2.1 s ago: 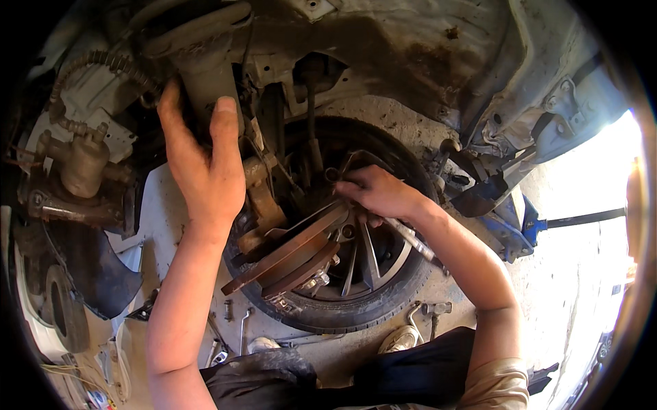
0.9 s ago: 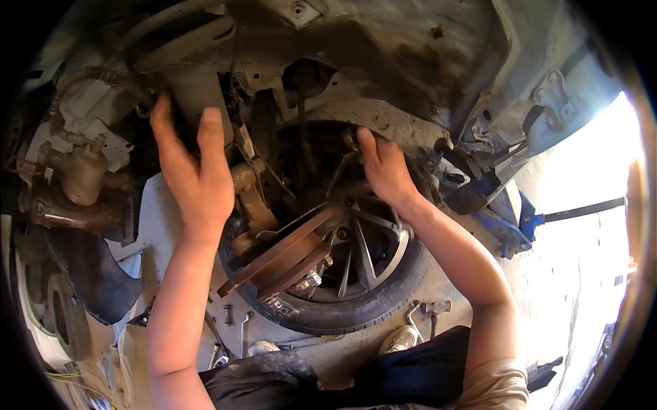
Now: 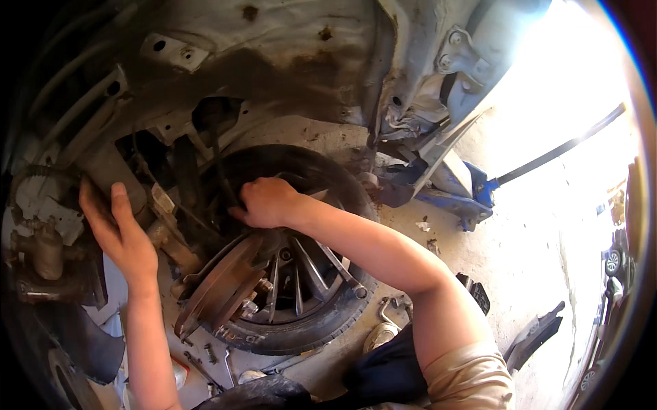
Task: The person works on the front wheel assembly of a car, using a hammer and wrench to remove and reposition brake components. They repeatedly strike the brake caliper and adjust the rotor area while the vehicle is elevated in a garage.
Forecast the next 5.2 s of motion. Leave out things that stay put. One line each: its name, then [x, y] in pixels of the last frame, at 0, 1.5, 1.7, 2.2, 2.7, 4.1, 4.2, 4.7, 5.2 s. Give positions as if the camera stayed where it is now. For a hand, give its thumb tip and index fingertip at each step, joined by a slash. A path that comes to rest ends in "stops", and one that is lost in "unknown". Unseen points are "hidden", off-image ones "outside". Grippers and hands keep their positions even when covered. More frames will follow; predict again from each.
long silver double-ended ring wrench: [304, 236] [303, 228] [306, 228] [313, 235] [310, 222] [311, 207] [312, 202] [291, 172] [311, 222]
left hand: [113, 187]/[90, 170] [135, 177]/[101, 163] [127, 179]/[97, 163] stops
right hand: [233, 213]/[254, 203] [257, 216]/[264, 207] [259, 218]/[263, 207] [271, 195]/[287, 196] [289, 207]/[293, 219] [269, 220]/[293, 206] [269, 216]/[290, 198] [255, 176]/[286, 179] [278, 200]/[293, 215]

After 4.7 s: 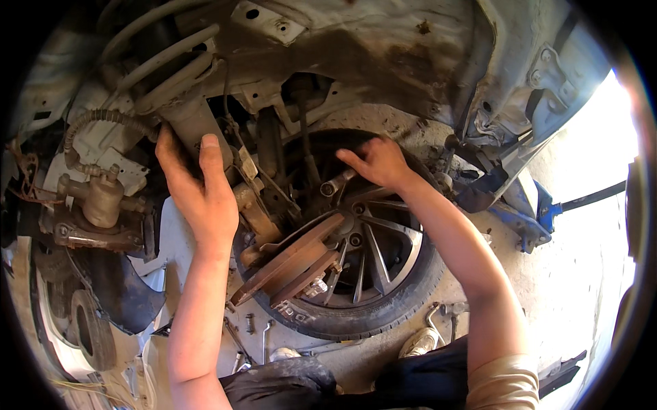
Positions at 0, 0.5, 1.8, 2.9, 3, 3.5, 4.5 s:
long silver double-ended ring wrench: [374, 159] [388, 212] [388, 200] [386, 220] [383, 236] [382, 228] [380, 239]
right hand: [339, 157]/[367, 166] [359, 184]/[370, 202] [360, 182]/[370, 202] [359, 188]/[371, 213] [349, 197]/[364, 227] [348, 194]/[364, 218] [342, 194]/[360, 228]

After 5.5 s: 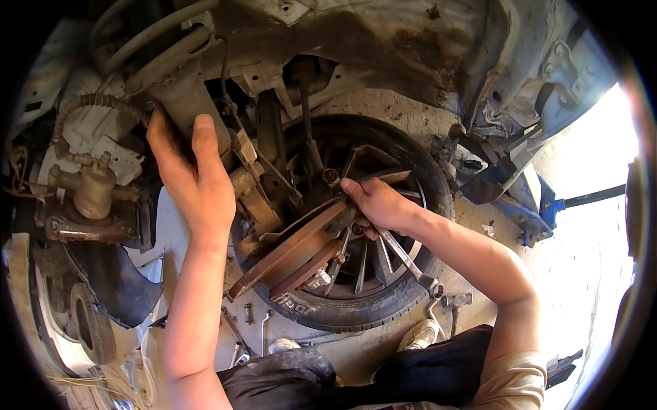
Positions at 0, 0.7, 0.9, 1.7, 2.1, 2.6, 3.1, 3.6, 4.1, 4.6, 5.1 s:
long silver double-ended ring wrench: [383, 232] [393, 181] [393, 180] [395, 169] [376, 232] [390, 246] [384, 218] [396, 187] [376, 235] [391, 225] [393, 199]
right hand: [343, 182]/[353, 214] [351, 170]/[370, 184] [351, 168]/[370, 184] [355, 151]/[370, 174] [336, 180]/[348, 216] [348, 174]/[355, 211] [334, 176]/[340, 186] [339, 174]/[351, 180] [339, 175]/[353, 212] [339, 177]/[361, 211] [345, 170]/[363, 187]

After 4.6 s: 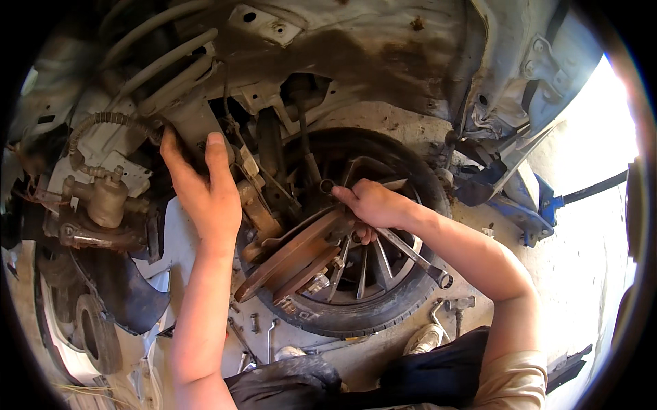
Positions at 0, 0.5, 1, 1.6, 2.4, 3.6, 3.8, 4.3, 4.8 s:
long silver double-ended ring wrench: [386, 232] [388, 207] [387, 228] [386, 229] [381, 233] [374, 241] [379, 237] [387, 234] [396, 200]
left hand: [214, 136]/[174, 122] [209, 139]/[174, 123] [213, 137]/[175, 123] [215, 136]/[175, 123] [209, 139]/[175, 123] [211, 137]/[175, 122] [214, 133]/[178, 122] [219, 121]/[185, 104] [211, 126]/[181, 110]
right hand: [335, 188]/[358, 220] [341, 181]/[359, 197] [345, 182]/[360, 214] [337, 185]/[360, 217] [335, 185]/[350, 221] [329, 188]/[341, 195] [332, 185]/[335, 189] [337, 176]/[337, 170] [344, 179]/[343, 176]

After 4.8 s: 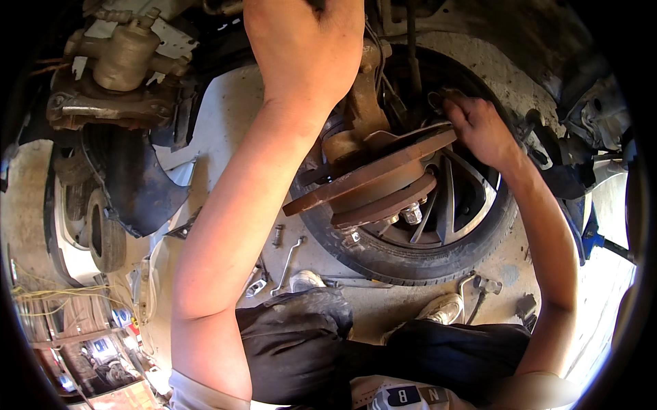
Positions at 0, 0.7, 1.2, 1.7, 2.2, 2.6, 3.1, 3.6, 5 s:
long silver double-ended ring wrench: [495, 152] [480, 177] [501, 145] [504, 165] [491, 157] [490, 125] [498, 82] [481, 144] [480, 158]
left hand: outside outside outside [403, 9]/outside [482, 265]/[499, 213] [517, 86]/[525, 53] [485, 3]/[476, 4] [452, 59]/[440, 62] [415, 91]/[416, 89]
right hand: [449, 103]/[444, 101] [446, 104]/[440, 129] [456, 102]/[452, 104] [496, 68]/[481, 86] [505, 60]/[486, 70] [483, 37]/[460, 38] [502, 64]/[464, 62] [500, 221]/[492, 215] [512, 192]/[496, 174]

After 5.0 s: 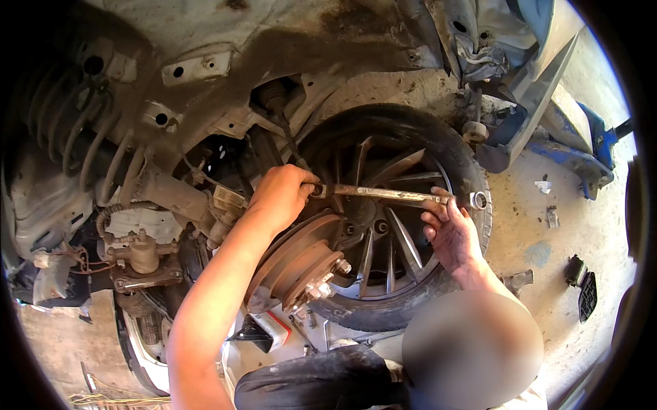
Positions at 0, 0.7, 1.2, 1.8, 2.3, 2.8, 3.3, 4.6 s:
long silver double-ended ring wrench: [398, 195] [389, 166] [360, 133] [379, 133] [392, 232] [399, 225] [404, 200] [382, 164]
left hand: [308, 187]/[313, 180] [308, 191]/[308, 184] [309, 192]/[302, 186] [301, 185]/[299, 182] [309, 185]/[311, 179] [310, 185]/[311, 177] [310, 186]/[310, 182] [305, 181]/[302, 178]
right hand: [454, 198]/[435, 189] [416, 148]/[396, 157] [374, 102]/[364, 121] [391, 111]/[375, 126] [399, 250]/[388, 227] [414, 235]/[395, 212] [425, 201]/[402, 193] [413, 150]/[393, 156]

